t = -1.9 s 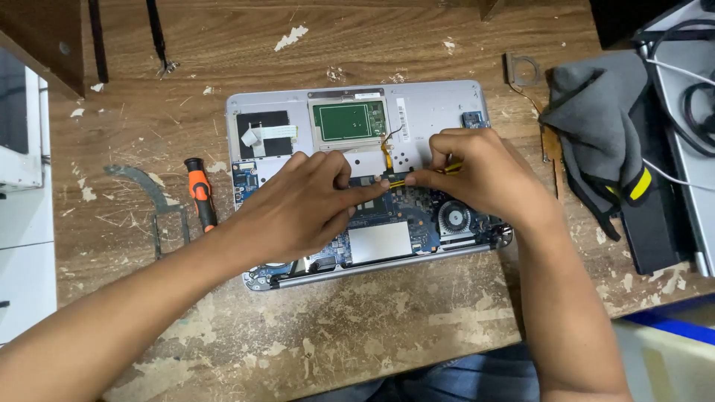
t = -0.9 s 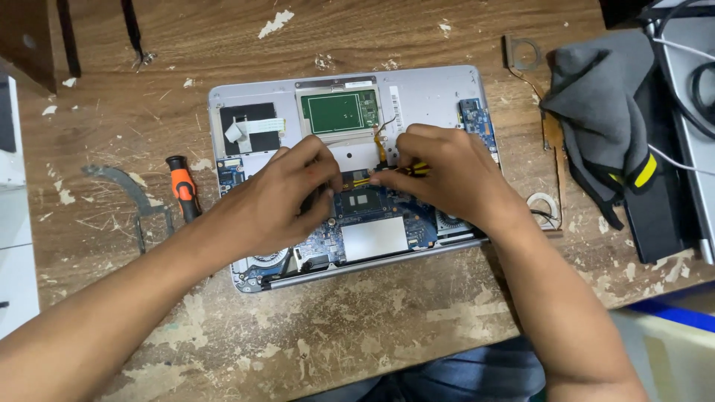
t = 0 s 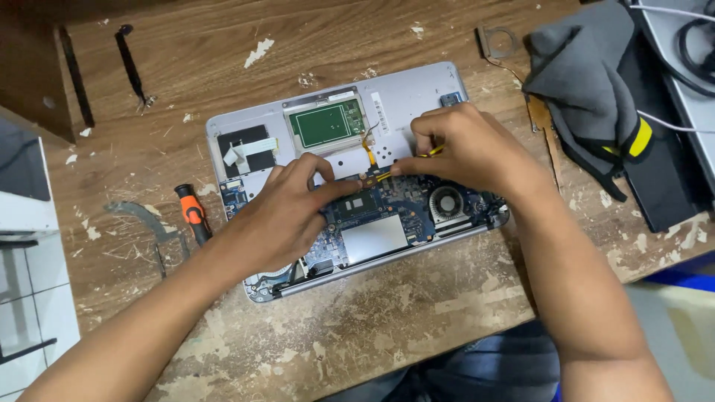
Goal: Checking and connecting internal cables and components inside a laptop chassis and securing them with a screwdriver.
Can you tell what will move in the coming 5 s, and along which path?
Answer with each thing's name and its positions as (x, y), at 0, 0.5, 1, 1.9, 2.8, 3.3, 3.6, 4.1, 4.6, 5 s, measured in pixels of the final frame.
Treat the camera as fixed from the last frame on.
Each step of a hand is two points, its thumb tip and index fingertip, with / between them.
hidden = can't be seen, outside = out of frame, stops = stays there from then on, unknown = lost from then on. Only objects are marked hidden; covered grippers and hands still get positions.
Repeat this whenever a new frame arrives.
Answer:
yellow and red handled brush: (416, 160) (396, 166) (391, 172) (415, 163) (392, 173) (417, 166) (413, 165) (394, 172) (395, 173) (418, 161)
left hand: (311, 211)/(361, 186) (316, 208)/(343, 191) (312, 204)/(336, 195) (322, 209)/(361, 187) (318, 202)/(341, 198) (320, 216)/(360, 189) (319, 210)/(351, 183) (316, 207)/(335, 194) (311, 204)/(343, 194) (321, 208)/(361, 184)
right hand: (398, 174)/(439, 160) (377, 182)/(411, 168) (366, 184)/(399, 170) (395, 177)/(431, 164) (368, 184)/(405, 169) (397, 178)/(443, 167) (393, 179)/(430, 165) (374, 184)/(411, 168) (373, 187)/(410, 171) (400, 177)/(440, 163)

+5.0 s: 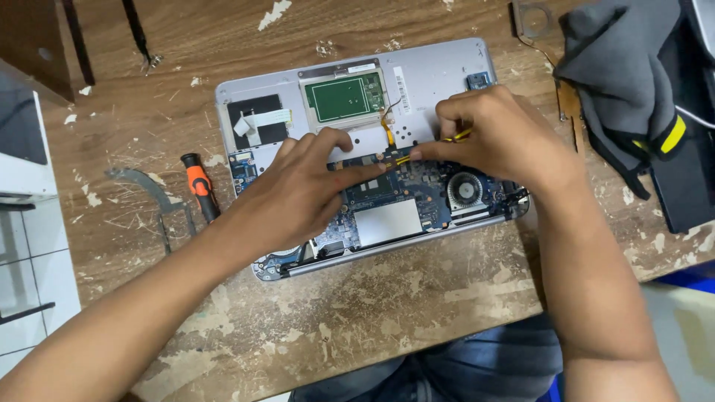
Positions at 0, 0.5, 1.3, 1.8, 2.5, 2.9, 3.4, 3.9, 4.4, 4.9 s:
yellow and red handled brush: (440, 143) (412, 150) (429, 150) (426, 146) (398, 174) (413, 179) (463, 167) (454, 149) (413, 163) (410, 148)
left hand: (336, 187)/(381, 164) (333, 187)/(361, 173) (332, 187)/(373, 169) (333, 186)/(367, 156) (349, 198)/(350, 197) (358, 212)/(354, 207) (398, 199)/(397, 197) (355, 150)/(357, 146) (200, 180)/(165, 153) (219, 194)/(197, 159)
right hand: (420, 159)/(464, 146) (398, 164)/(435, 150) (409, 162)/(455, 147) (411, 157)/(452, 145) (378, 180)/(418, 176) (390, 191)/(426, 179) (428, 180)/(471, 171) (413, 153)/(455, 141) (398, 168)/(423, 157) (398, 150)/(413, 145)

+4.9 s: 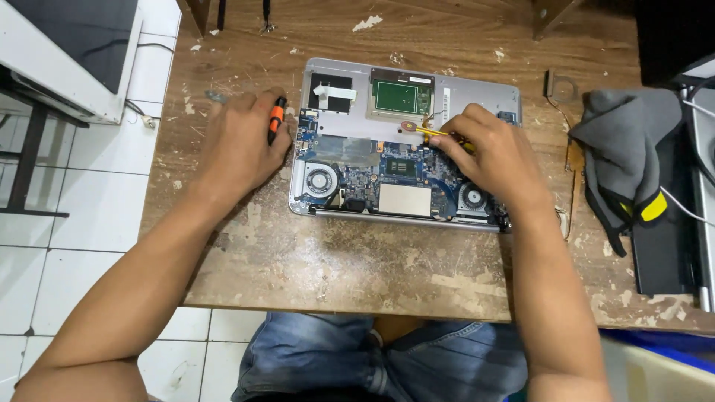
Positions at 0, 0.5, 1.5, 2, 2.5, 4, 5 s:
orange and black screwdriver: (273, 130) (313, 132) (453, 160) (503, 155) (491, 139) (473, 121) (371, 116)
copper and black heat pipe heatsink: (575, 156) (575, 156) (575, 156) (568, 153) (557, 149) (526, 123) (421, 140)
left hand: (284, 134)/(280, 101) (322, 135)/(337, 102) (454, 175)/(476, 132) (506, 164)/(521, 132) (495, 137)/(507, 109) (520, 112)/(511, 137) (410, 139)/(372, 140)
right hand: (433, 141)/(446, 142) (430, 145)/(435, 140) (558, 150)/(578, 143) (589, 158)/(588, 143) (572, 133)/(572, 139) (537, 104)/(577, 76) (502, 135)/(482, 144)

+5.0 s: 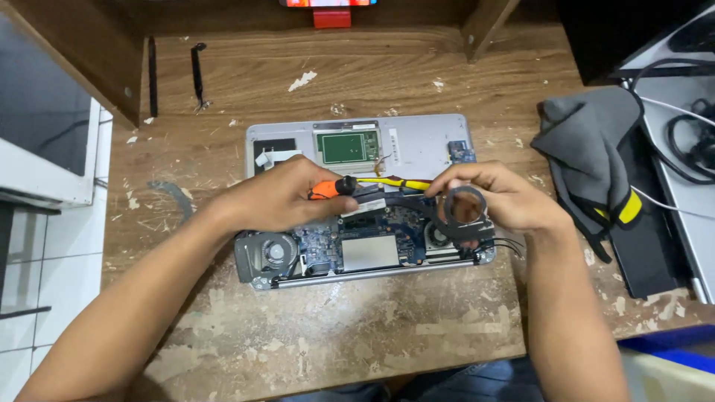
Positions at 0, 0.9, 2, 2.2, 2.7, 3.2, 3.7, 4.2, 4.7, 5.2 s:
orange and black screwdriver: (312, 193) (327, 198) (293, 220) (296, 225) (298, 227) (299, 220) (297, 207) (296, 202) (303, 193) (314, 203)
copper and black heat pipe heatsink: (370, 203) (364, 209) (359, 208) (359, 210) (360, 210) (361, 202) (357, 191) (354, 177) (353, 183) (343, 188)
left hand: (354, 209)/(315, 220) (351, 211)/(353, 209) (320, 228)/(315, 206) (325, 236)/(321, 204) (328, 237)/(326, 196) (319, 221)/(328, 199) (334, 223)/(323, 192) (315, 189)/(316, 183) (307, 203)/(317, 172) (313, 212)/(329, 202)
right hand: (452, 179)/(435, 190) (458, 195)/(447, 214) (444, 230)/(429, 207) (450, 243)/(430, 208) (453, 259)/(420, 214) (452, 249)/(424, 208) (438, 244)/(416, 206) (427, 228)/(408, 189) (426, 203)/(422, 179) (350, 218)/(353, 216)

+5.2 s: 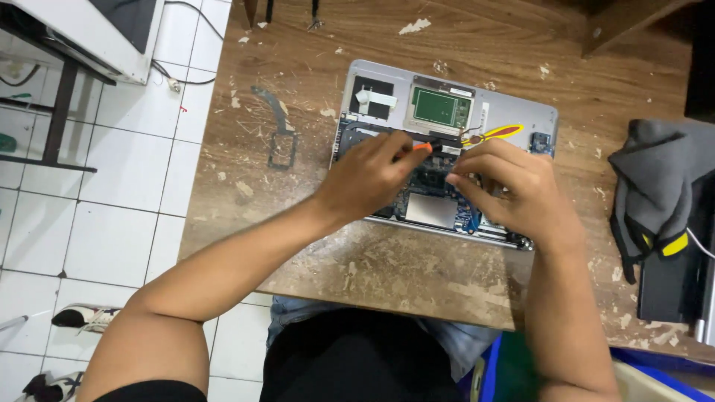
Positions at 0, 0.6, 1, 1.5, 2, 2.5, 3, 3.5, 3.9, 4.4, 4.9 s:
orange and black screwdriver: (409, 151) (412, 155) (411, 148) (397, 136) (420, 140) (430, 154) (411, 158) (399, 145) stops
dark metal bracket with curved arm: (281, 128) (281, 128) (266, 131) (436, 181) (460, 200) (473, 173) (447, 173) stops
left hand: (405, 159)/(423, 154) (424, 159)/(415, 164) (416, 167)/(424, 150) (386, 156)/(417, 151) (434, 154)/(451, 149) (460, 172)/(456, 163) (430, 171)/(431, 170) (421, 162)/(424, 163) (422, 167)/(425, 165) (419, 168)/(423, 164) (418, 181)/(426, 161)
right hand: (450, 175)/(455, 175) (286, 175)/(289, 158) (273, 162)/(273, 160) (493, 186)/(505, 174) (501, 212)/(501, 200) (470, 186)/(467, 139) (440, 180)/(441, 146) (464, 177)/(461, 162) (467, 180)/(461, 172) (464, 175)/(459, 168) (460, 175)/(458, 169)

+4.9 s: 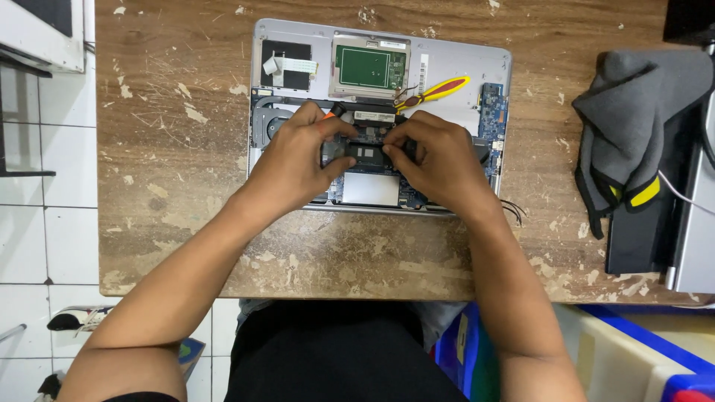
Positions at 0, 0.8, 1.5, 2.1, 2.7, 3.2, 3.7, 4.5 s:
left hand: (343, 163)/(350, 139) (340, 161)/(353, 139) (341, 159)/(352, 143) (338, 165)/(348, 144) (337, 168)/(343, 153) (340, 164)/(344, 149) (339, 166)/(343, 151) (333, 159)/(344, 144)
right hand: (391, 149)/(387, 144) (396, 146)/(390, 140) (396, 165)/(389, 144) (392, 163)/(388, 148) (392, 167)/(391, 148) (394, 156)/(392, 150) (391, 160)/(388, 148) (366, 162)/(366, 147)

